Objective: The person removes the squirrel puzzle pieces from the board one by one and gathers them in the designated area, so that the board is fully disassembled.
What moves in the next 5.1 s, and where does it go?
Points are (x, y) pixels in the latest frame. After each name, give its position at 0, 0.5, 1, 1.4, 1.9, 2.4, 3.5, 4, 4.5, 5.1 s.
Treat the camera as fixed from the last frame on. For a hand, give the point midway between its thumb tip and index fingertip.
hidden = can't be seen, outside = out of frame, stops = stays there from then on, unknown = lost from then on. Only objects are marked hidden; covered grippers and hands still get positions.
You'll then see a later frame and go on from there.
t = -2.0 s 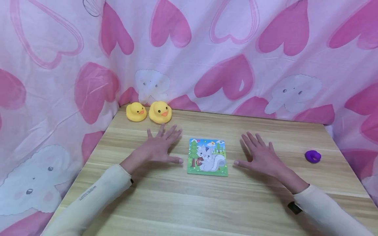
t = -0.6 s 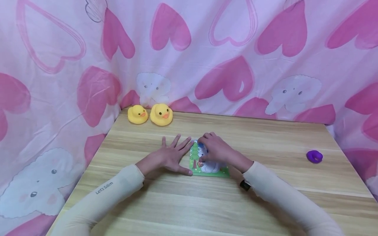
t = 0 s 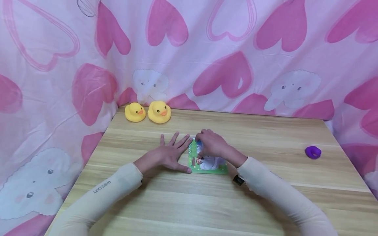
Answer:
puzzle piece with treetop and sky: (198, 146) (198, 145) (198, 144) (199, 144) (205, 139) (229, 134) (235, 135) stops
right hand: (197, 151) (198, 149) (198, 146) (197, 145) (205, 140) (231, 135) (225, 139) (211, 147) (208, 148) (208, 147)

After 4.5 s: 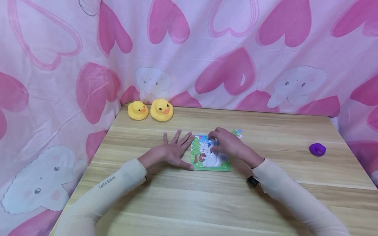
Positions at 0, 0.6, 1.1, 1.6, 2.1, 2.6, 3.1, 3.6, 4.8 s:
puzzle piece with blue sky and squirrel ears: (210, 142) (210, 142) (210, 141) (208, 140) (209, 139) (226, 133) (245, 133) (250, 135) hidden
right hand: (210, 145) (210, 145) (210, 144) (210, 143) (211, 140) (229, 133) (251, 134) (254, 136) (231, 140)

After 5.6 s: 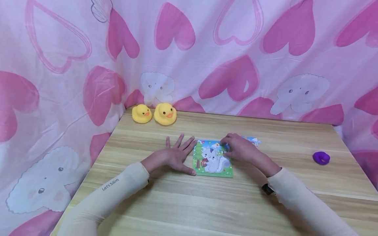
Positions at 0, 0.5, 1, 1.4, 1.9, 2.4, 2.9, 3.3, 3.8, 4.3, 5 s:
puzzle piece with sun and small trees: (224, 148) (223, 147) (222, 148) (230, 143) (259, 137) (268, 142) stops
right hand: (223, 151) (222, 150) (224, 149) (232, 144) (261, 138) (272, 143) (269, 143) (261, 139) (237, 146) (212, 157) (202, 159)

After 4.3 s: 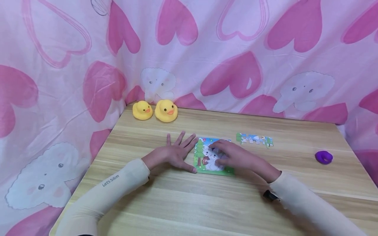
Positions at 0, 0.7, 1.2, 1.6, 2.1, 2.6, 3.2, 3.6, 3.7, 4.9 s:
puzzle piece with tree and squirrel cheek: (204, 155) (204, 155) (203, 154) (204, 154) (204, 153) (204, 153) (204, 152) (204, 153) (204, 153) (230, 145)
right hand: (213, 156) (203, 157) (202, 156) (202, 156) (201, 156) (202, 156) (202, 155) (204, 154) (204, 154) (229, 146)

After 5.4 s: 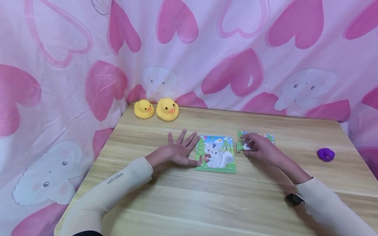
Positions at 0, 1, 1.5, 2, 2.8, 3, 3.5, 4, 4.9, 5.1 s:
puzzle piece with squirrel face: (216, 153) (216, 153) (216, 153) (216, 153) (215, 152) (215, 151) (219, 149) (243, 143) (259, 150) (258, 150)
right hand: (245, 146) (236, 148) (220, 154) (216, 155) (217, 152) (217, 152) (221, 148) (246, 144) (262, 150) (261, 149)

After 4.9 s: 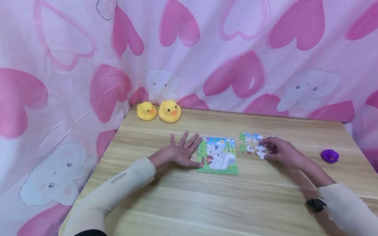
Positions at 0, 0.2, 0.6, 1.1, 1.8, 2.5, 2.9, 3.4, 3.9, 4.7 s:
puzzle piece with squirrel tail: (227, 155) (227, 155) (227, 155) (227, 155) (227, 155) (228, 156) (228, 155) (227, 155) (234, 153) (272, 153)
right hand: (264, 151) (263, 150) (260, 149) (244, 153) (231, 159) (230, 156) (228, 156) (227, 156) (236, 154) (274, 154)

